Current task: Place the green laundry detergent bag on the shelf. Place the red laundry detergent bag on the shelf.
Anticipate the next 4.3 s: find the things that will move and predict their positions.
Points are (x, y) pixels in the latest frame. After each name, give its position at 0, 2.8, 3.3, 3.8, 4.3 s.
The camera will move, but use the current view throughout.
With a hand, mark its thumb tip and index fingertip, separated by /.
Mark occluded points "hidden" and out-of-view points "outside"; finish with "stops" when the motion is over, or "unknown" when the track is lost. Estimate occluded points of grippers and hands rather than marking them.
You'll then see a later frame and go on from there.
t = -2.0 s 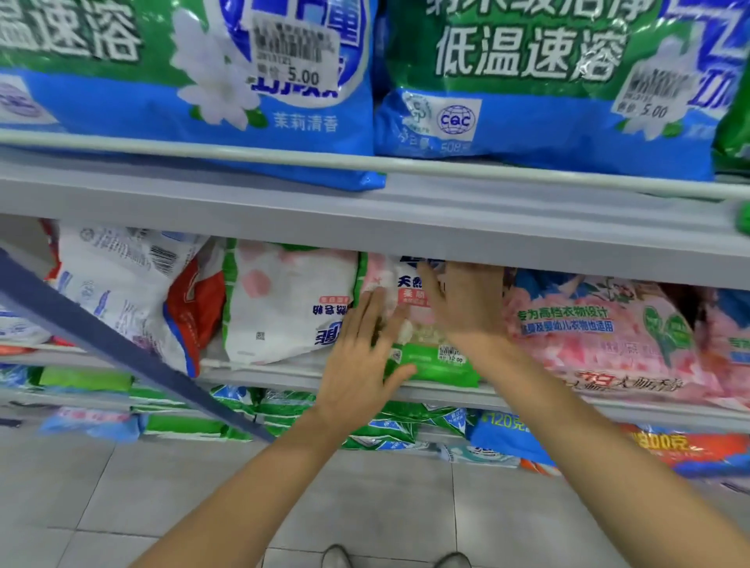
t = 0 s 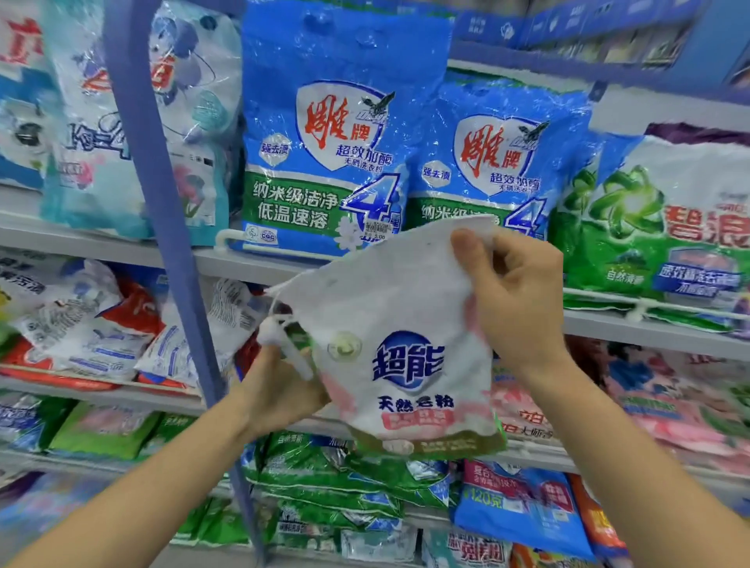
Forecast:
white and green detergent bag: (404, 340) (314, 345) stops
red, white and blue detergent bag: (202, 334) (202, 334) (202, 334) (203, 335) (183, 318)
left hand: (313, 339)/(357, 339) (327, 403)/(311, 371) (177, 465)/(169, 460) (125, 368)/(125, 353) (143, 359)/(152, 349)
right hand: (449, 225)/(470, 281) (334, 356)/(339, 342) (303, 379)/(302, 360) (241, 319)/(268, 310) (259, 298)/(266, 293)

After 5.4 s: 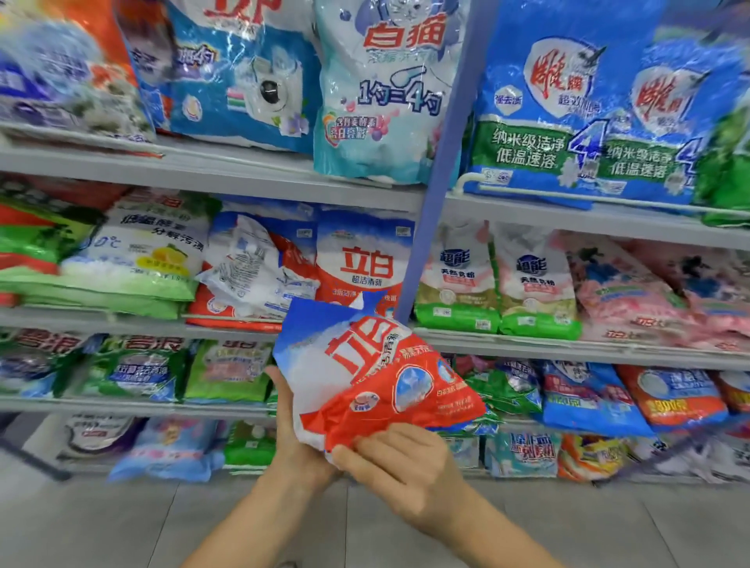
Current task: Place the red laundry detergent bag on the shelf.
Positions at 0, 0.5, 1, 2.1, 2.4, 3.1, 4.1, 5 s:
red, white and blue detergent bag: hidden (261, 328) (207, 209) (104, 164) (123, 205) (202, 290) hidden (354, 235)

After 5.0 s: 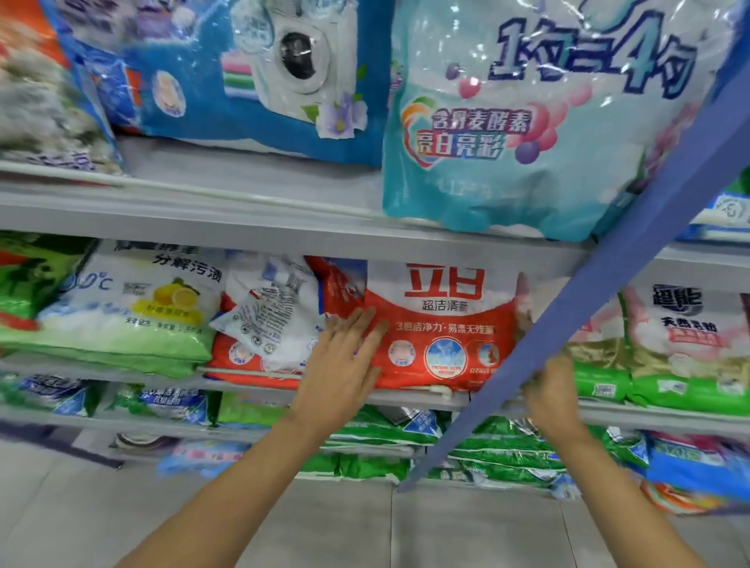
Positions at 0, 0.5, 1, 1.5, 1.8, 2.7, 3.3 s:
red, white and blue detergent bag: (281, 314) (281, 314) (283, 310) (257, 334) (252, 345) (288, 360) (292, 346)
left hand: (377, 364)/(381, 325) (253, 368)/(263, 314) (257, 317)/(248, 299) (222, 261)/(227, 263) (169, 245)/(226, 275) (226, 331)/(246, 348) (205, 332)/(226, 316)
right hand: (533, 368)/(530, 350) (434, 397)/(432, 376) (271, 374)/(293, 311) (291, 329)/(310, 298) (320, 282)/(308, 314) (330, 284)/(326, 293) (378, 285)/(361, 313)

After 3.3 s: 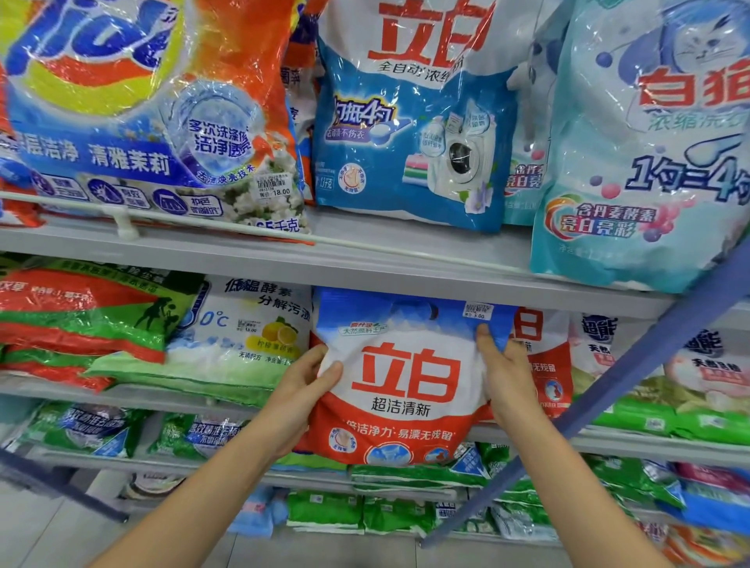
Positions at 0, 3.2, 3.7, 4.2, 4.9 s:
red, white and blue detergent bag: (401, 377) (374, 355) stops
left hand: (345, 362)/(349, 350) (329, 364)/(328, 355) (309, 370)/(310, 363) (377, 375)/(364, 339) (368, 369)/(350, 344)

